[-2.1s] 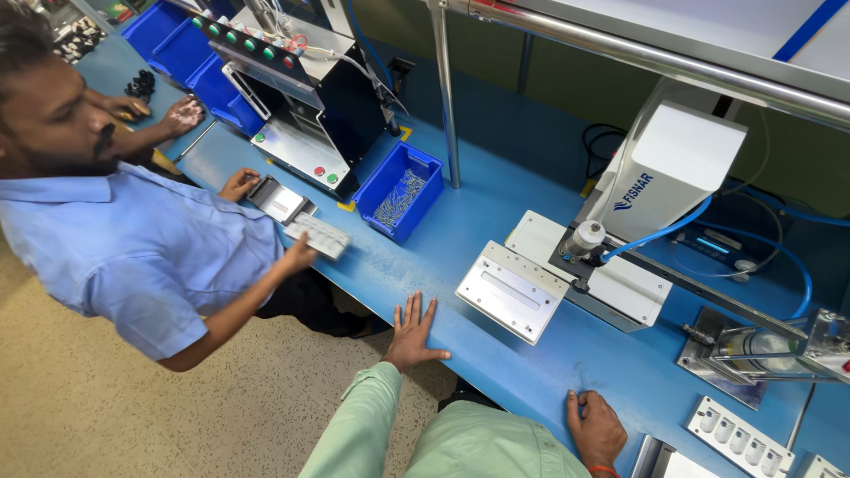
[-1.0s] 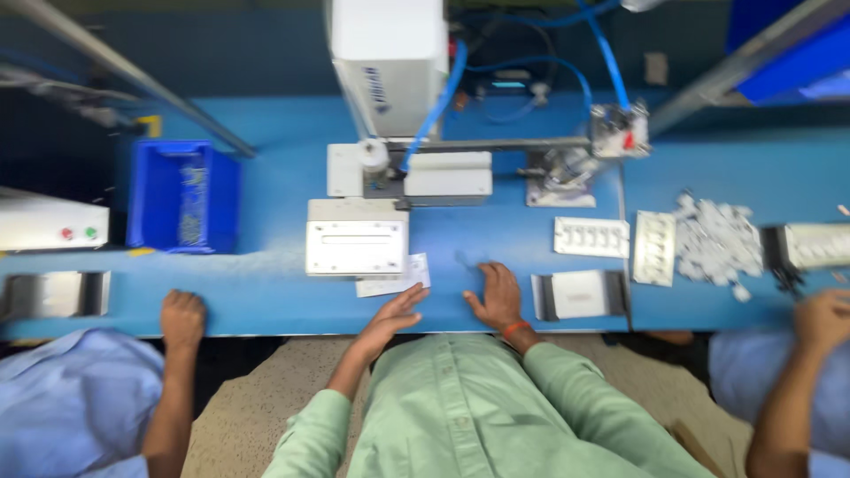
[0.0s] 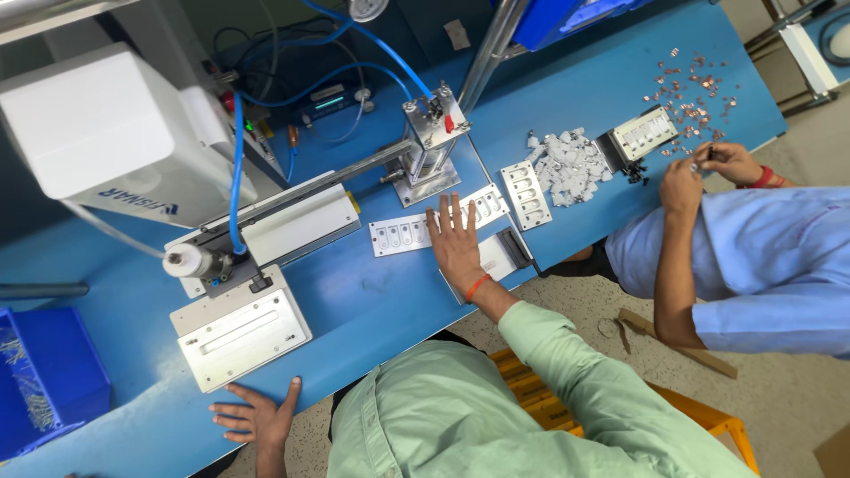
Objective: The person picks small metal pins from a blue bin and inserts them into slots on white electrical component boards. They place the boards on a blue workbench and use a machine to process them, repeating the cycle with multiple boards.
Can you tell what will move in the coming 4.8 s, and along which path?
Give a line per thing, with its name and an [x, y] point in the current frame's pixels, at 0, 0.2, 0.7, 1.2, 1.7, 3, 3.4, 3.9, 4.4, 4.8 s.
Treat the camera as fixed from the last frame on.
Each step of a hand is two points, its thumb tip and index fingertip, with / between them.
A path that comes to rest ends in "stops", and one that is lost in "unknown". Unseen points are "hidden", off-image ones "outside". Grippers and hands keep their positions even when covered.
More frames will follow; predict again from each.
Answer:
white five-slot fixture board: [404, 235] [407, 234] [401, 233] [366, 291] [414, 247] [415, 257] stops
left hand: [299, 378]/[223, 387] [299, 378]/[223, 387] [297, 376]/[221, 384] [298, 374]/[222, 382] [294, 373]/[216, 380] [292, 378]/[214, 390] [286, 388]/[205, 406] [299, 398]/[218, 416] [300, 398]/[222, 414] [297, 383]/[211, 392]
right hand: [445, 237]/[430, 208] [410, 280]/[395, 257] [393, 281]/[383, 249] [379, 286]/[358, 281] [408, 266]/[398, 246] [375, 331]/[382, 326] [372, 340]/[377, 334] [377, 340]/[384, 333] [380, 350]/[387, 343] [382, 318]/[375, 341]

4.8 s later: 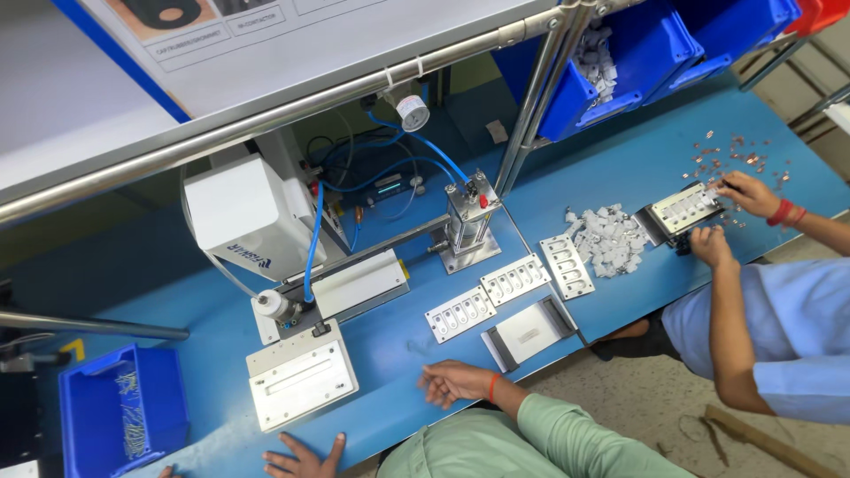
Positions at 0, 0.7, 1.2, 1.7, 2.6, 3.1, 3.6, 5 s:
white five-slot board with components: [687, 207] [687, 207] [687, 207] [519, 324] [276, 415] [293, 395] [322, 376] [335, 365]
left hand: [344, 426]/[270, 426] [355, 391]/[379, 396] [354, 403]/[380, 399] [354, 412]/[373, 399] [256, 447]/[280, 411] [292, 403]/[284, 397] [308, 400]/[296, 397] [168, 440]/[163, 432]
right hand: [423, 365]/[417, 389] [432, 356]/[409, 383] [436, 367]/[410, 390] [540, 347]/[510, 298] [319, 415]/[296, 367] [330, 408]/[299, 360] [358, 221]/[353, 198] [415, 389]/[402, 367]

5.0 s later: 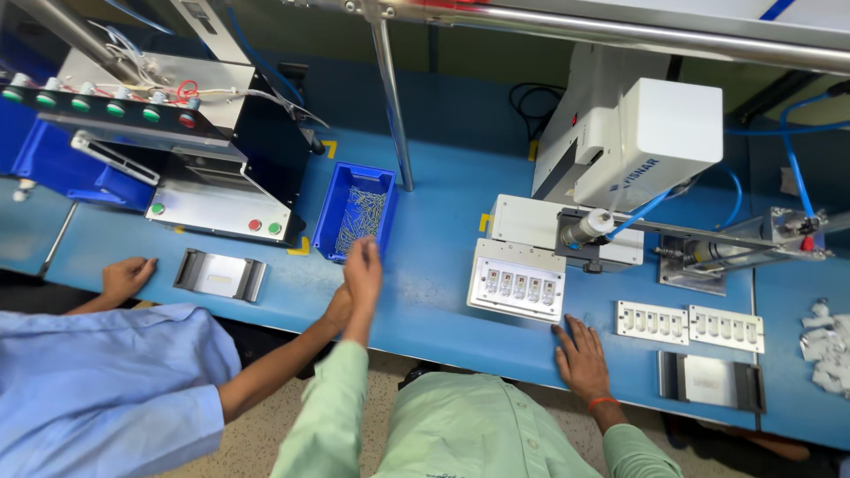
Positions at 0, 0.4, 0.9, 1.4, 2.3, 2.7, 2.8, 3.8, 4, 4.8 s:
bunch of small metal pins: hidden hidden [373, 218] [373, 226] [358, 227] [352, 229] [351, 229] [366, 227] stops
left hand: [374, 247]/[372, 239] [389, 223]/[379, 200] [365, 206]/[370, 202] [364, 211]/[376, 212] [362, 212]/[357, 206] [353, 207]/[352, 206] [352, 207]/[350, 206] [370, 218]/[366, 217] [374, 218]/[371, 218] [374, 218]/[374, 216]
right hand: [558, 351]/[557, 326] [539, 342]/[560, 321] [538, 340]/[559, 320] [539, 340]/[559, 320] [535, 362]/[550, 323] [549, 373]/[552, 326] [550, 373]/[552, 326] [537, 378]/[551, 326] stops

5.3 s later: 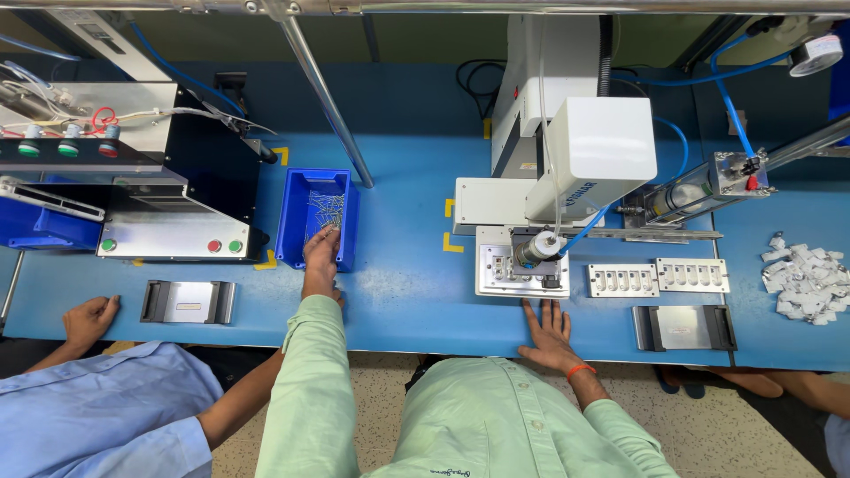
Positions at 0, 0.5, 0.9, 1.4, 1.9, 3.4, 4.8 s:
bunch of small metal pins: [328, 234] [328, 232] [329, 231] [328, 235] [373, 277] [500, 305] [489, 303]
left hand: [339, 225]/[335, 221] [339, 225]/[331, 224] [340, 226]/[334, 220] [330, 228]/[323, 220] [370, 268]/[375, 255] [500, 308]/[506, 284] [484, 297]/[494, 292]
right hand: [519, 352]/[527, 301] [518, 353]/[526, 302] [518, 353]/[526, 302] [520, 352]/[528, 301] [521, 350]/[517, 330] [508, 309]/[508, 294] [504, 300]/[506, 293]

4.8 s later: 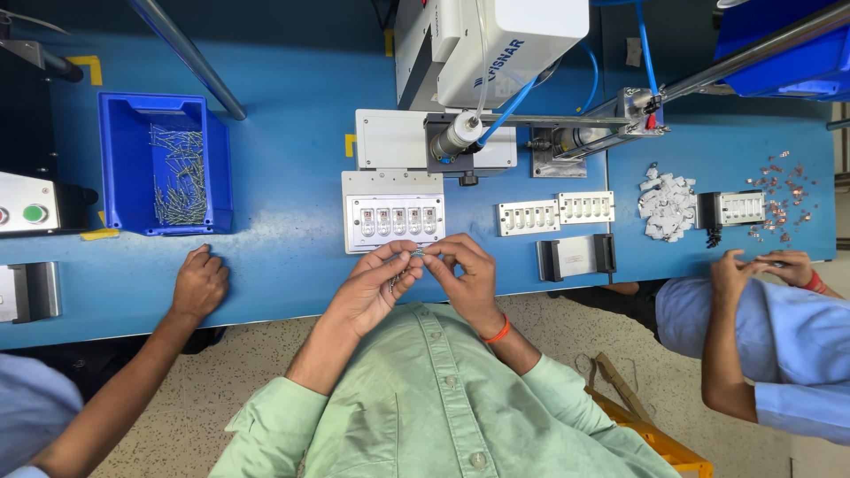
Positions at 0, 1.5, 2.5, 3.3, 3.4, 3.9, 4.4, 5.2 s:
bunch of small metal pins: [409, 262] [407, 252] [377, 273] [383, 270] [379, 271] [380, 267] [386, 261] [367, 258]
left hand: [403, 255]/[413, 248] [402, 251]/[410, 249] [380, 249]/[392, 239] [382, 244]/[400, 236] [378, 248]/[396, 236] [383, 267]/[392, 245] [391, 260]/[401, 258] [367, 256]/[379, 254]
right hand: [426, 258]/[428, 250] [420, 248]/[415, 234] [420, 216]/[419, 213] [416, 226]/[415, 214] [413, 222]/[414, 213] [394, 237]/[389, 221] [396, 258]/[391, 250] [388, 220]/[389, 213]

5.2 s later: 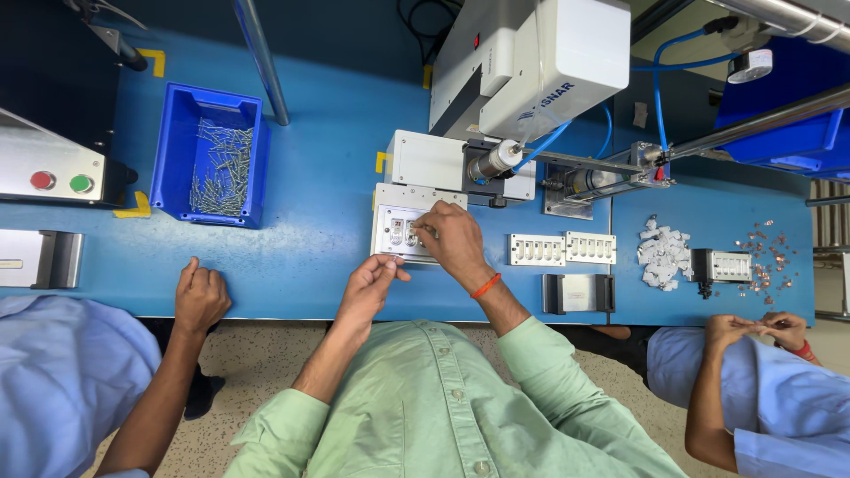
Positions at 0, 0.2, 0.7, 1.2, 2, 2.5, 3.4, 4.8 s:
white five-slot board with components: [421, 232] [421, 232] [421, 232] [421, 232] [426, 236] [425, 235] [225, 179] [7, 255]
left hand: [392, 263]/[402, 263] [395, 261]/[405, 260] [402, 262]/[413, 261] [376, 250]/[388, 248] [329, 263]/[338, 284] [342, 265]/[344, 284] [265, 285]/[256, 287] [255, 151]/[248, 157]
right hand: [416, 231]/[417, 225] [418, 230]/[419, 225] [409, 263]/[403, 251] [413, 233]/[413, 223] [406, 232]/[416, 218] [423, 261]/[424, 207] [242, 257]/[222, 213] [447, 286]/[449, 303]

